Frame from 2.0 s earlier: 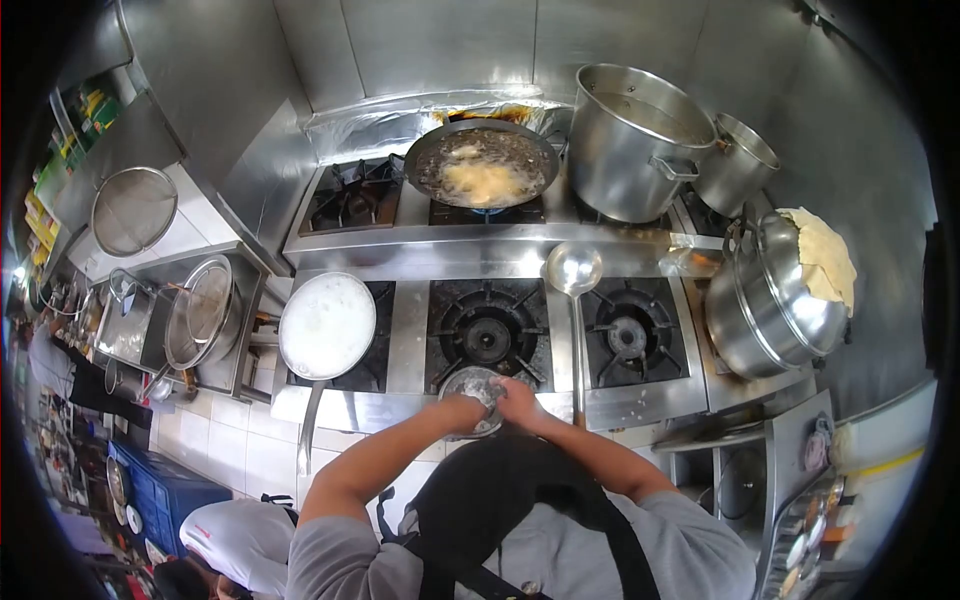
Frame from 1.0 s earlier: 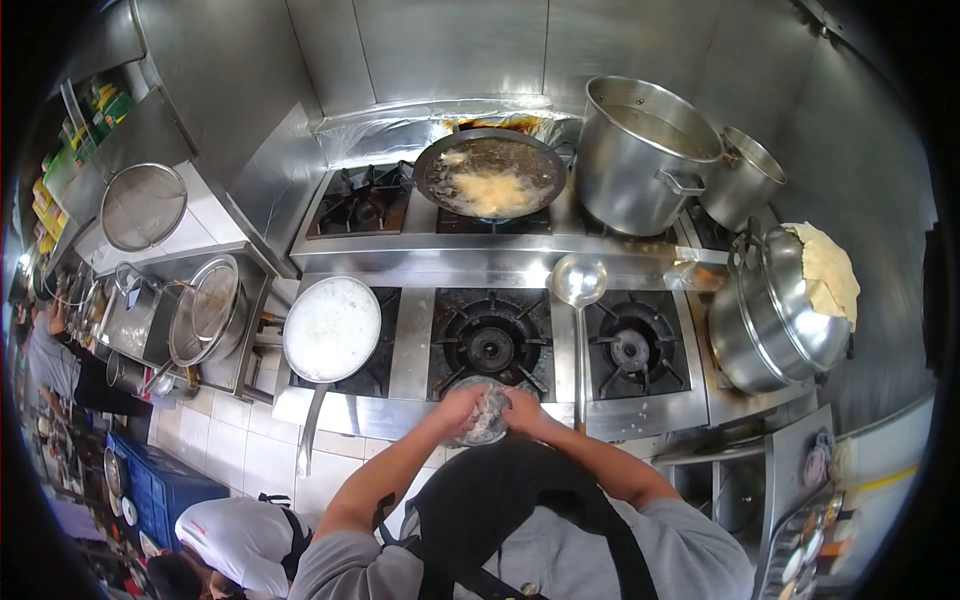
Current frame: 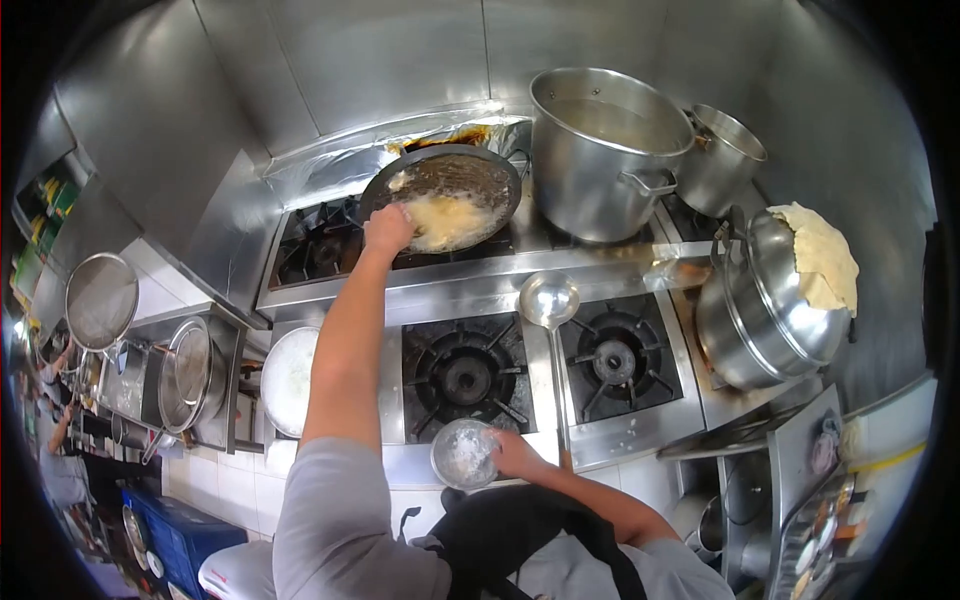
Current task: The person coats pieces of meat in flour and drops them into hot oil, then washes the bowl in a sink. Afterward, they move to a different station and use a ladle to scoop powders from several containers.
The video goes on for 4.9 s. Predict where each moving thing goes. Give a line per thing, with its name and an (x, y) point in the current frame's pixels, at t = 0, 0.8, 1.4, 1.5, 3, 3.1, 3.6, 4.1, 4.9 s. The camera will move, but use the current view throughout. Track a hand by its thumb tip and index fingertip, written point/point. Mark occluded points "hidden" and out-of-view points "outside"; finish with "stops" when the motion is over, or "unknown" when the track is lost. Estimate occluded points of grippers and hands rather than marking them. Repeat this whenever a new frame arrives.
small steel bowl: (465, 454) (443, 431) (482, 432) (490, 430) (160, 441) (150, 426) (135, 401) (139, 403) (154, 392)
flour-coated piece of meat: hidden (436, 435) (469, 386) (457, 321) hidden hidden hidden hidden hidden
left hand: (408, 219)/(405, 214) (427, 443)/(433, 435) (465, 391)/(463, 385) (455, 327)/(452, 324) (126, 470)/(131, 470) (118, 459)/(123, 459) (115, 426)/(120, 428) (124, 398)/(135, 399) (174, 412)/(173, 403)
right hand: (495, 450)/(485, 433) (472, 433)/(462, 411) (515, 425)/(505, 403) (524, 426)/(516, 404) (153, 416)/(147, 407) (148, 404)/(141, 397) (133, 384)/(129, 378) (136, 388)/(136, 385) (147, 372)/(152, 374)

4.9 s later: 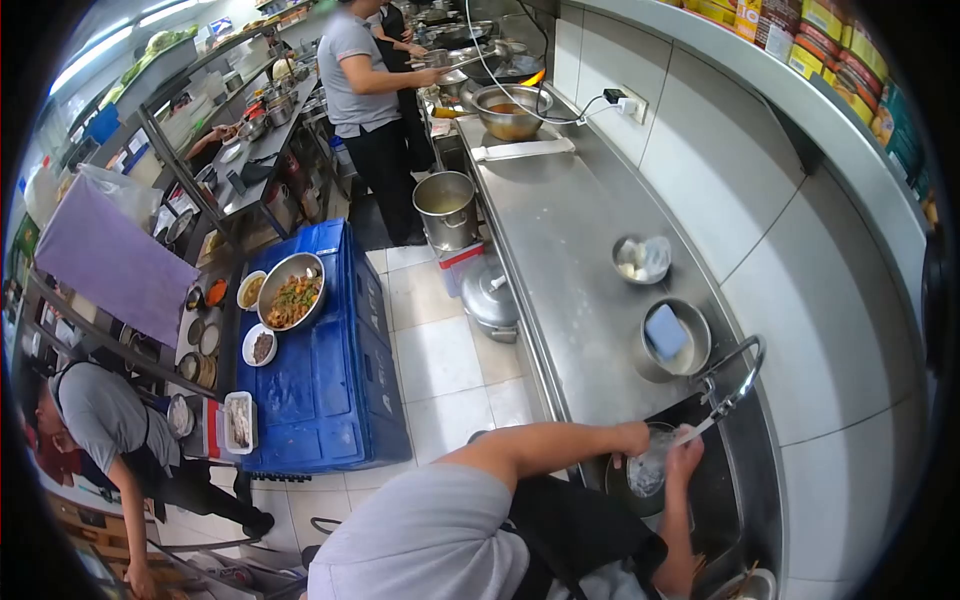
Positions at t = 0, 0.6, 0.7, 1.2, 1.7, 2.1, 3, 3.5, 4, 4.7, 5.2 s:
small steel bowl: (650, 462) (660, 465) (643, 474) (626, 478) (627, 475) (643, 481) (636, 483) (633, 469) (651, 459) stops
left hand: (614, 467)/(623, 451) (647, 452)/(646, 445) (645, 454)/(643, 448) (691, 444)/(687, 446) (679, 450)/(680, 451) (621, 469)/(627, 457) (653, 462)/(653, 454) (688, 452)/(688, 445) (667, 434)/(672, 422) (640, 461)/(641, 453) (628, 465)/(635, 452)
right hand: (677, 428)/(675, 433) (644, 462)/(651, 453) (657, 466)/(667, 458) (641, 489)/(646, 481) (642, 486)/(646, 478) (661, 484)/(664, 475) (660, 464)/(673, 453) (653, 457)/(660, 450) (656, 469)/(660, 460) (647, 451)/(647, 444) (635, 453)/(640, 445)

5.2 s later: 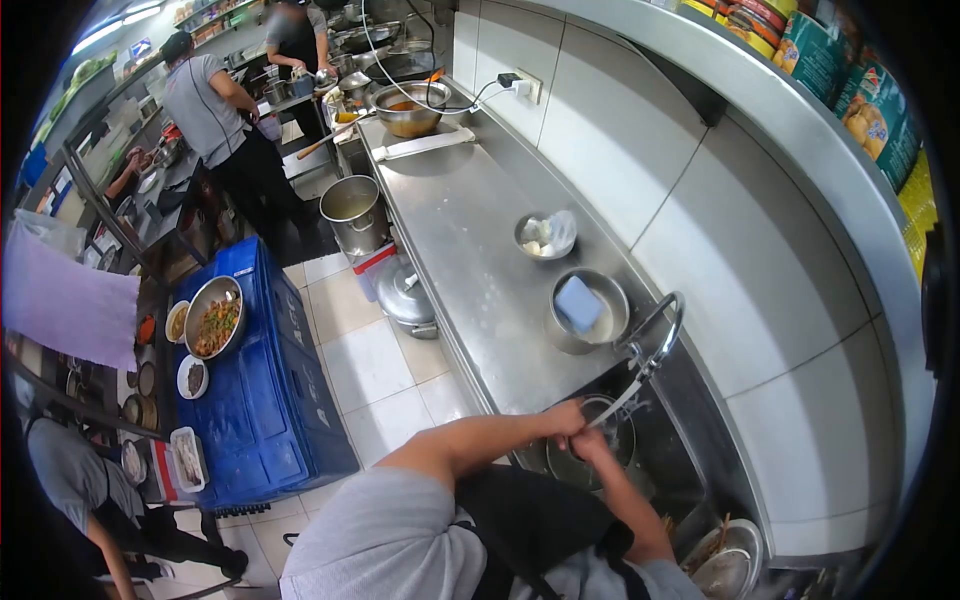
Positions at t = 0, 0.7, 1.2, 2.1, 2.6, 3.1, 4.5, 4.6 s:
small steel bowl: (594, 427) (582, 437) (584, 433) (582, 439) (595, 429) (583, 441) (556, 455) (581, 446)
left hand: (567, 441)/(573, 428) (603, 432)/(604, 429) (625, 424)/(619, 427) (583, 432)/(586, 424) (598, 416)/(593, 406) (583, 420)/(588, 407) (558, 443)/(580, 450) (575, 428)/(599, 432)
right hand: (572, 428)/(576, 419) (598, 431)/(598, 418) (610, 418)/(607, 409) (596, 428)/(601, 422) (589, 415)/(597, 410) (596, 437)/(602, 431) (668, 459)/(660, 460) (670, 486)/(664, 485)

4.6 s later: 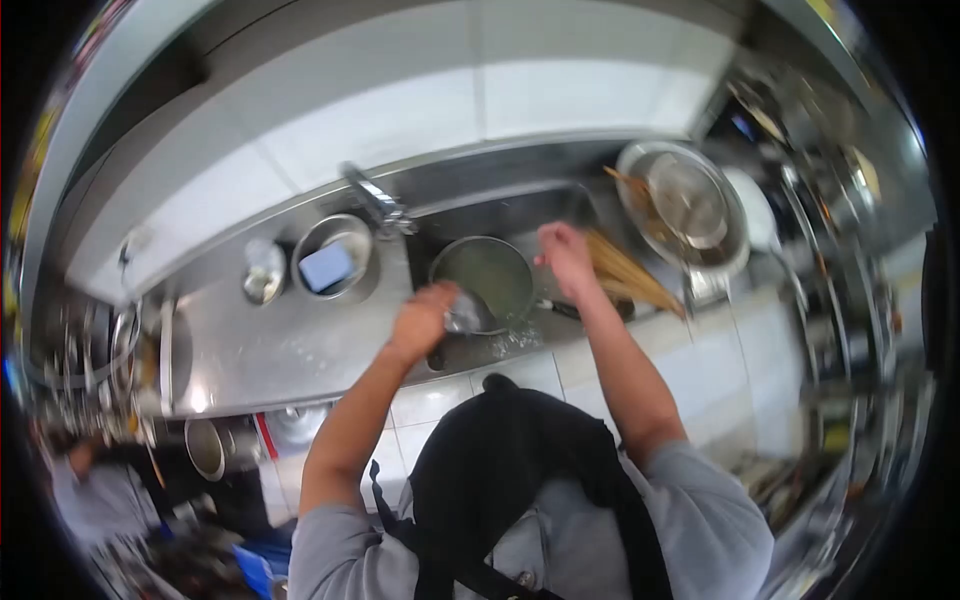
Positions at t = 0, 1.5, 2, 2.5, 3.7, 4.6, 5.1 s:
small steel bowl: (462, 310) (825, 334) (812, 465) (847, 534) hidden hidden hidden
long steel ladle with wooden handle: hidden (801, 213) (801, 213) (801, 213) (799, 210) (882, 288) (872, 282)
left hand: (441, 312)/(454, 288) (840, 316)/(835, 313) (809, 387)/(803, 385) (791, 381)/(786, 376) (817, 268)/(815, 264) (907, 294)/(909, 294) (899, 275)/(896, 276)
right hand: (541, 229)/(538, 234) (823, 355)/(822, 345) (809, 473)/(802, 475) (843, 540)/(840, 539) (873, 405)/(870, 409) (875, 294)/(875, 288) (885, 350)/(885, 348)

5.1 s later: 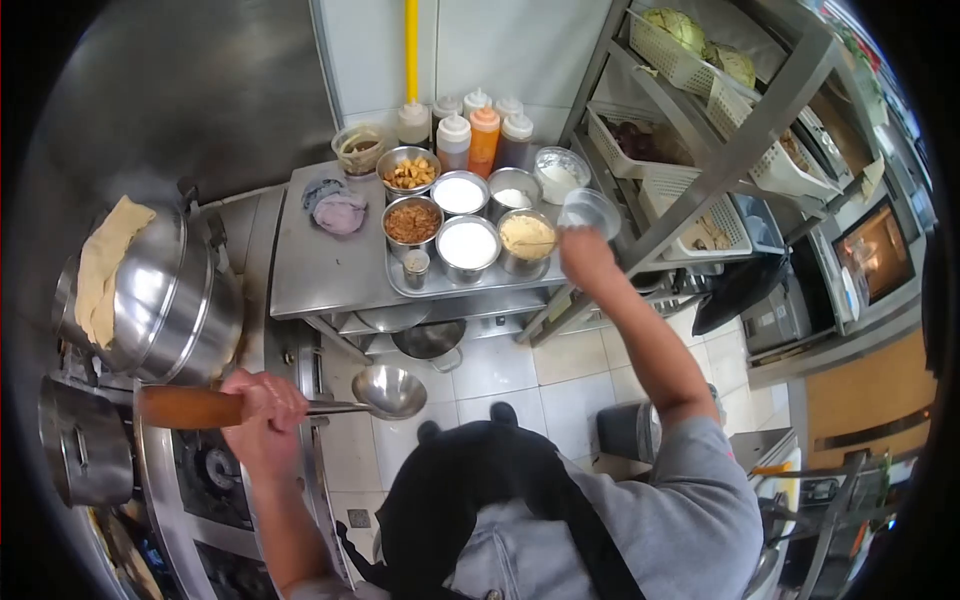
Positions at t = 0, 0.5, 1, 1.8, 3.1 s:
long steel ladle with wooden handle: (318, 406) (343, 397) (381, 324) (367, 333) (350, 296)
small metal seasoning spoon: (537, 243) (546, 234) (564, 230) (536, 220) (511, 206)
left hand: (250, 381)/(259, 408) (261, 414)/(290, 438) (340, 301)/(361, 343) (269, 332)/(311, 365) (250, 263)/(293, 302)
right hand: (562, 254)/(557, 248) (561, 234)/(561, 232) (578, 227)/(583, 227) (546, 232)/(542, 225) (523, 212)/(524, 211)

